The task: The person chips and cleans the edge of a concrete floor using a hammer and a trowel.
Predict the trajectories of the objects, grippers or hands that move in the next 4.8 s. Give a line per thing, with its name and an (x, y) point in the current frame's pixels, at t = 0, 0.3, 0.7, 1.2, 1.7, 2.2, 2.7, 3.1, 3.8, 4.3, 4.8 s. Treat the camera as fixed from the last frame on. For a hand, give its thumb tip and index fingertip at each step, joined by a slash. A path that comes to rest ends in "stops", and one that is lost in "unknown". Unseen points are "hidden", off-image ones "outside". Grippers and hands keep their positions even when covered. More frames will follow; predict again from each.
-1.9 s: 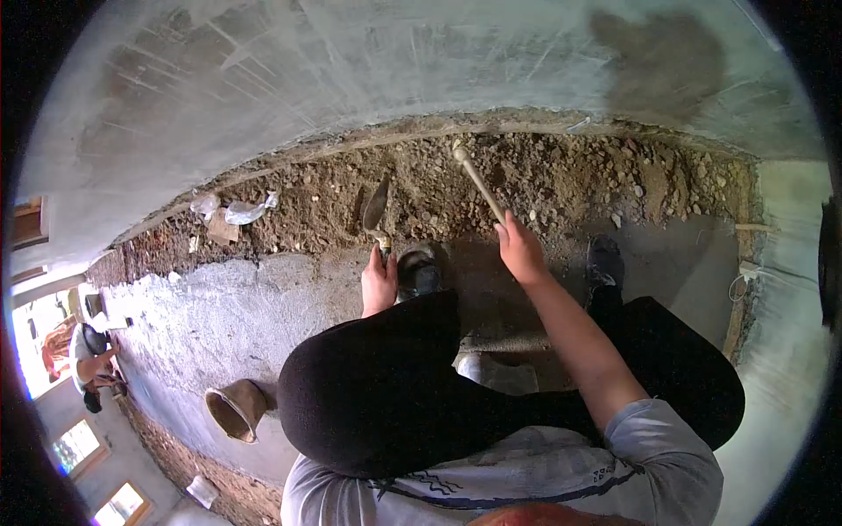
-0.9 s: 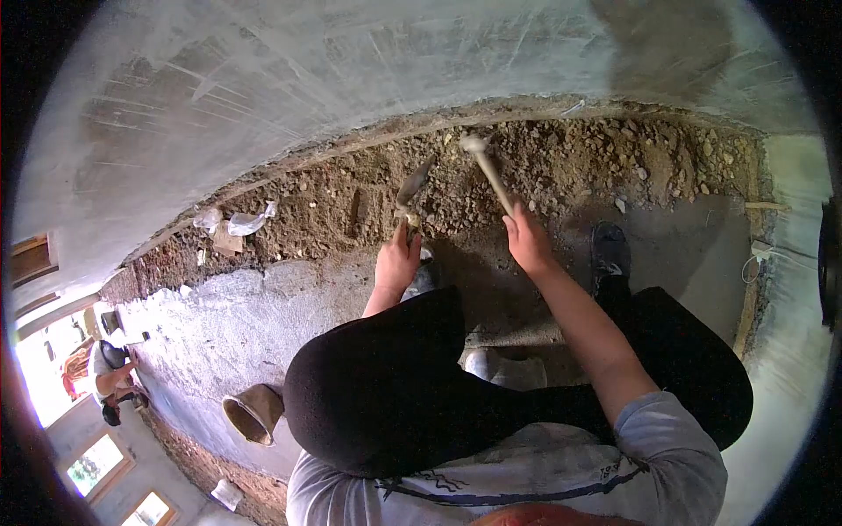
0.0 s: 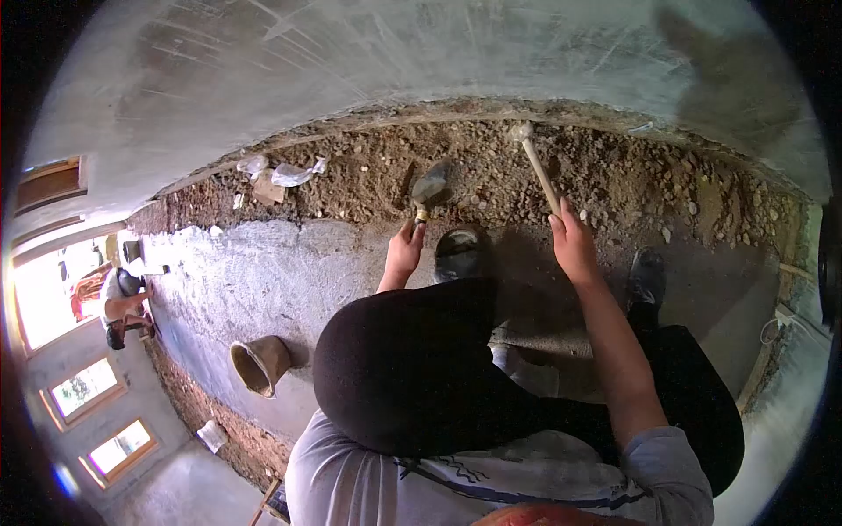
hammer with wooden handle: (539, 170) (538, 185) (545, 162) (547, 165) (545, 157) (538, 150) (540, 180) (510, 149) (566, 143) (601, 176) (566, 196)
pointed trowel: (426, 196) (390, 199) (397, 201) (398, 205) (400, 202) (404, 198) (425, 177) (448, 183) (442, 183) stops
left hand: (421, 225)/(413, 224) (387, 227)/(386, 230) (411, 234)/(397, 223) (408, 243)/(395, 232) (412, 238)/(398, 226) (413, 234)/(400, 222) (438, 212)/(425, 204) (459, 220)/(444, 206) (453, 221)/(438, 208) stops
right hand: (552, 217)/(562, 195) (549, 221)/(557, 201) (553, 214)/(565, 189) (555, 217)/(565, 191) (555, 209)/(566, 183) (553, 202)/(562, 175) (556, 223)/(562, 203) (556, 181)/(532, 159) (579, 192)/(583, 165) (595, 218)/(601, 222) (570, 234)/(577, 231)

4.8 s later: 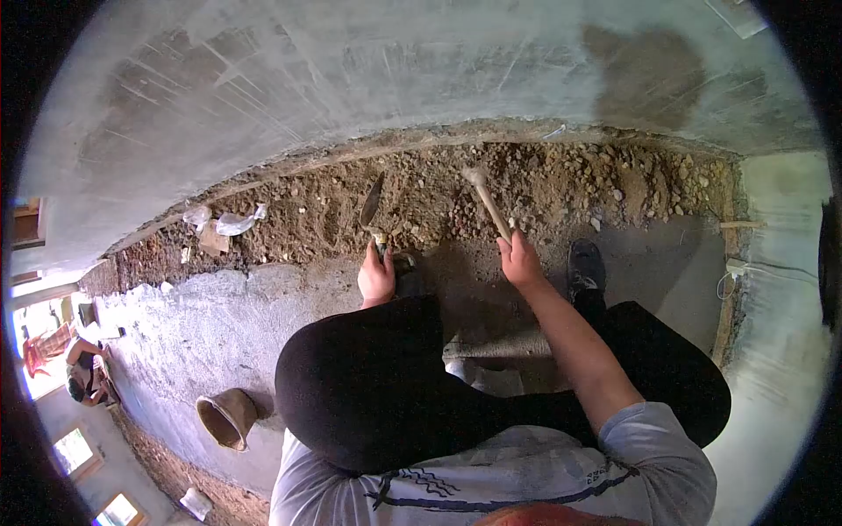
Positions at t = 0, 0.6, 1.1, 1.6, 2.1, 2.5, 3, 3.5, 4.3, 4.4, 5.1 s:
hammer with wooden handle: (491, 205) (491, 194) (504, 214) (503, 204) (529, 221) (505, 228) (502, 223) (500, 220) (479, 224) (469, 228) (464, 205)
right hand: (499, 238)/(506, 235) (490, 234)/(499, 234) (510, 249)/(521, 252) (510, 242)/(522, 247) (525, 251)/(533, 257) (512, 259)/(523, 262) (513, 251)/(524, 254) (508, 252)/(519, 256) (485, 256)/(500, 256) (481, 252)/(495, 253) (475, 237)/(490, 241)

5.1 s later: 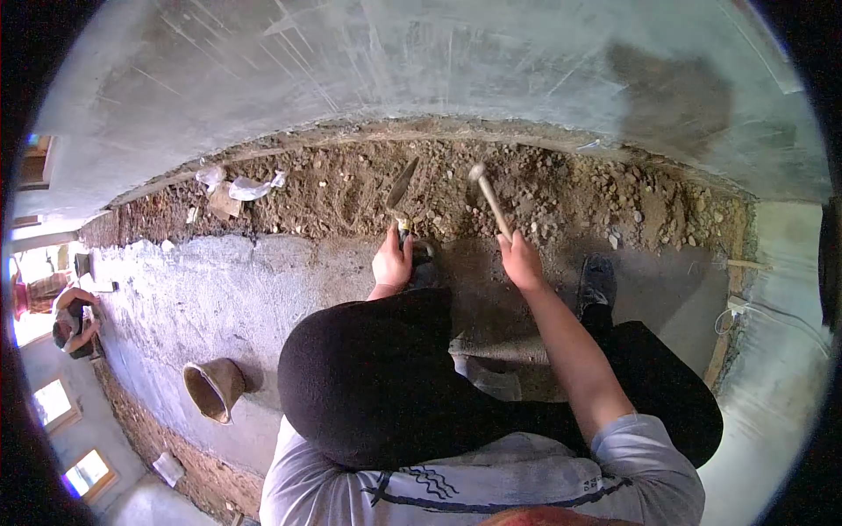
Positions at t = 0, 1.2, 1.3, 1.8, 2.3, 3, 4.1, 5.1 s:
hammer with wooden handle: (492, 203) (470, 186) (455, 216) (469, 199) (466, 173) (495, 211) (529, 251) (527, 259)
pointed trowel: (397, 197) (398, 197) (397, 196) (396, 197) (397, 196) (397, 198) (399, 203) (595, 267)
left hand: (410, 237)/(394, 222) (409, 238)/(394, 223) (411, 237)/(395, 223) (410, 238)/(395, 223) (409, 238)/(393, 223) (409, 238)/(394, 223) (396, 237)/(383, 224) (561, 314)/(555, 293)
right hand: (499, 236)/(512, 243) (476, 224)/(489, 225) (472, 234)/(485, 232) (481, 226)/(495, 226) (481, 200)/(494, 200) (524, 237)/(527, 223) (538, 295)/(547, 273) (581, 268)/(519, 265)

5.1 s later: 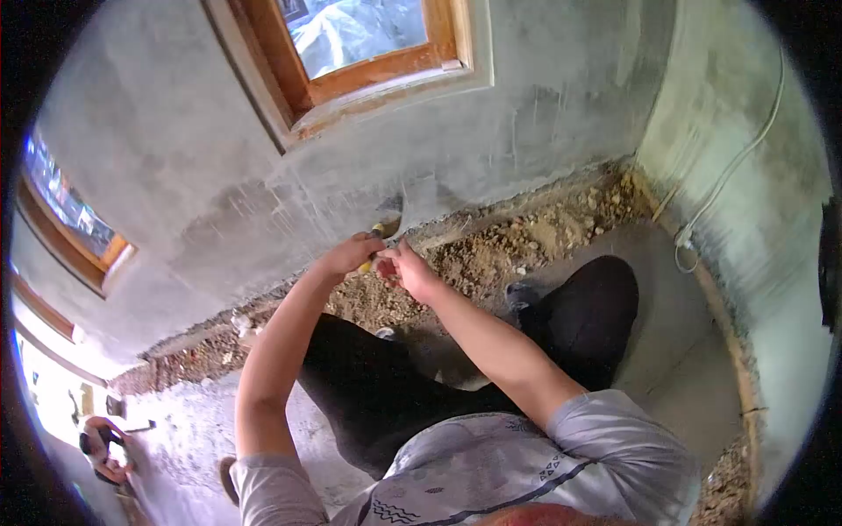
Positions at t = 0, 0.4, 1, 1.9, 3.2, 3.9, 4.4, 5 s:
pointed trowel: (384, 229) (414, 238) (517, 262) (544, 254) (502, 250) (495, 254) (508, 254) (479, 267)
left hand: (381, 249)/(386, 251) (449, 271)/(440, 266) (412, 326)/(410, 305) (418, 268)/(421, 254) (404, 294)/(402, 283) (396, 299)/(393, 288) (396, 300)/(394, 290) (403, 298)/(400, 291)
right hand: (396, 241)/(380, 258) (419, 246)/(424, 257) (539, 268)/(536, 259) (550, 271)/(556, 264) (509, 280)/(503, 263) (504, 285)/(499, 266) (506, 284)/(507, 265) (491, 296)/(481, 282)

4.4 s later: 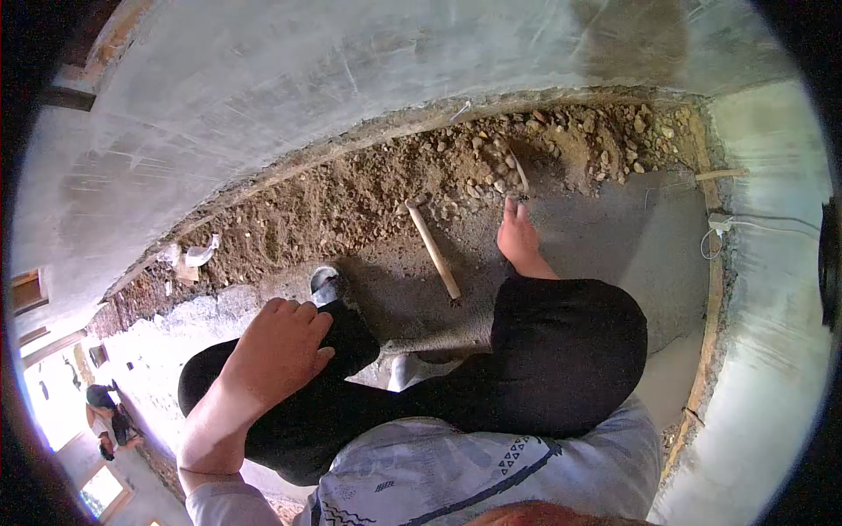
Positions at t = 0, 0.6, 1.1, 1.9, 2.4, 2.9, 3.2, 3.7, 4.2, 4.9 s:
pointed trowel: (518, 181) (470, 191) (470, 213) (529, 184) (528, 198) stops
left hand: (328, 355)/(322, 328) (339, 349)/(334, 324) (325, 354)/(318, 329) (328, 358)/(317, 338) (322, 356)/(332, 292) (227, 227)/(220, 182) (232, 213)/(228, 172) (236, 245)/(230, 204) (261, 241)/(269, 240) (354, 268)/(348, 230)
right hand: (506, 226)/(513, 197) (481, 240)/(471, 216) (497, 251)/(485, 232) (537, 206)/(548, 183) (557, 189)/(551, 115) (554, 187)/(541, 147) (536, 162)/(543, 125) (533, 182)/(541, 157) (503, 191)/(520, 162) (428, 280)/(443, 271)

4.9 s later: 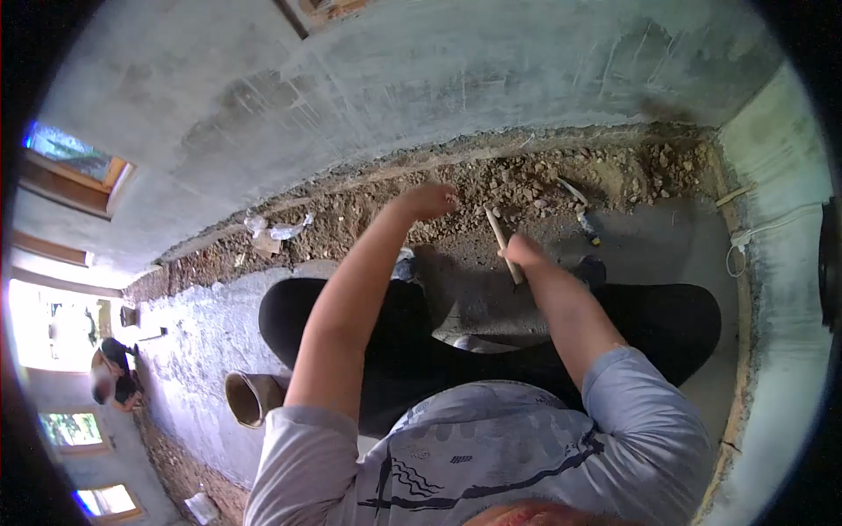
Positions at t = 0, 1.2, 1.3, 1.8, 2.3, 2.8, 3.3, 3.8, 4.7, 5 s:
hammer with wooden handle: (503, 242) (512, 186) (521, 193) (524, 189) (524, 188) (522, 195) (522, 204) (513, 196) (505, 209) (508, 213)
left hand: (456, 212)/(452, 192) (443, 210)/(454, 182) (447, 213)/(461, 184) (446, 220)/(451, 195) (437, 225)/(445, 198) (445, 242)/(450, 222) (445, 235)/(445, 218) (448, 236)/(445, 223) (447, 255)/(444, 245) (443, 259)/(443, 248)
right hand: (500, 254)/(512, 252) (514, 203)/(517, 207) (523, 203)/(524, 210) (522, 208)/(532, 213) (521, 203)/(522, 215) (517, 211)/(525, 219) (517, 218)/(523, 227) (513, 205)/(522, 211) (505, 230)/(515, 237) (506, 234)/(516, 241)

